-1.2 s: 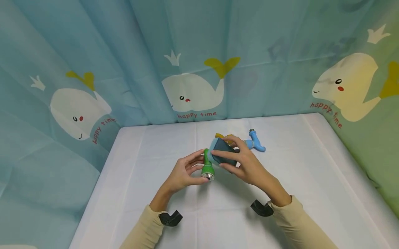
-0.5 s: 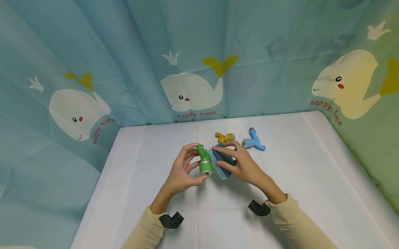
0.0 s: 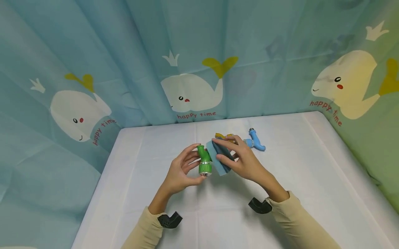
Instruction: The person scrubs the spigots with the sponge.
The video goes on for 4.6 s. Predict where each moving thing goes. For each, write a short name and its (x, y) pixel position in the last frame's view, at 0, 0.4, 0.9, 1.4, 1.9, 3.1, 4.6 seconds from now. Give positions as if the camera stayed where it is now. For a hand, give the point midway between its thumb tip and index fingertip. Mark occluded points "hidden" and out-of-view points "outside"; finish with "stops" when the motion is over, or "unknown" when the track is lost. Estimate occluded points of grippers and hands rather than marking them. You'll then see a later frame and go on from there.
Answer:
green spigot: (205, 160) (204, 162) (202, 158) (198, 151) (195, 145) (188, 145) (200, 141)
blue scrub sponge: (219, 157) (218, 158) (217, 158) (224, 156) (220, 152) (216, 152) (262, 152)
left hand: (202, 162) (201, 163) (199, 159) (194, 150) (189, 143) (183, 145) (202, 138)
right hand: (214, 152) (214, 152) (213, 152) (215, 153) (219, 147) (210, 151) (256, 149)

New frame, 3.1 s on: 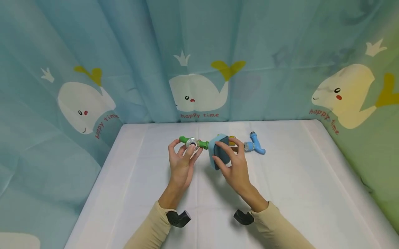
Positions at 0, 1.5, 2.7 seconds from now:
green spigot: (193, 143) (203, 140) (197, 142)
blue scrub sponge: (220, 151) (264, 154) (273, 155)
left hand: (188, 143) (205, 138) (198, 136)
right hand: (214, 150) (258, 151) (266, 151)

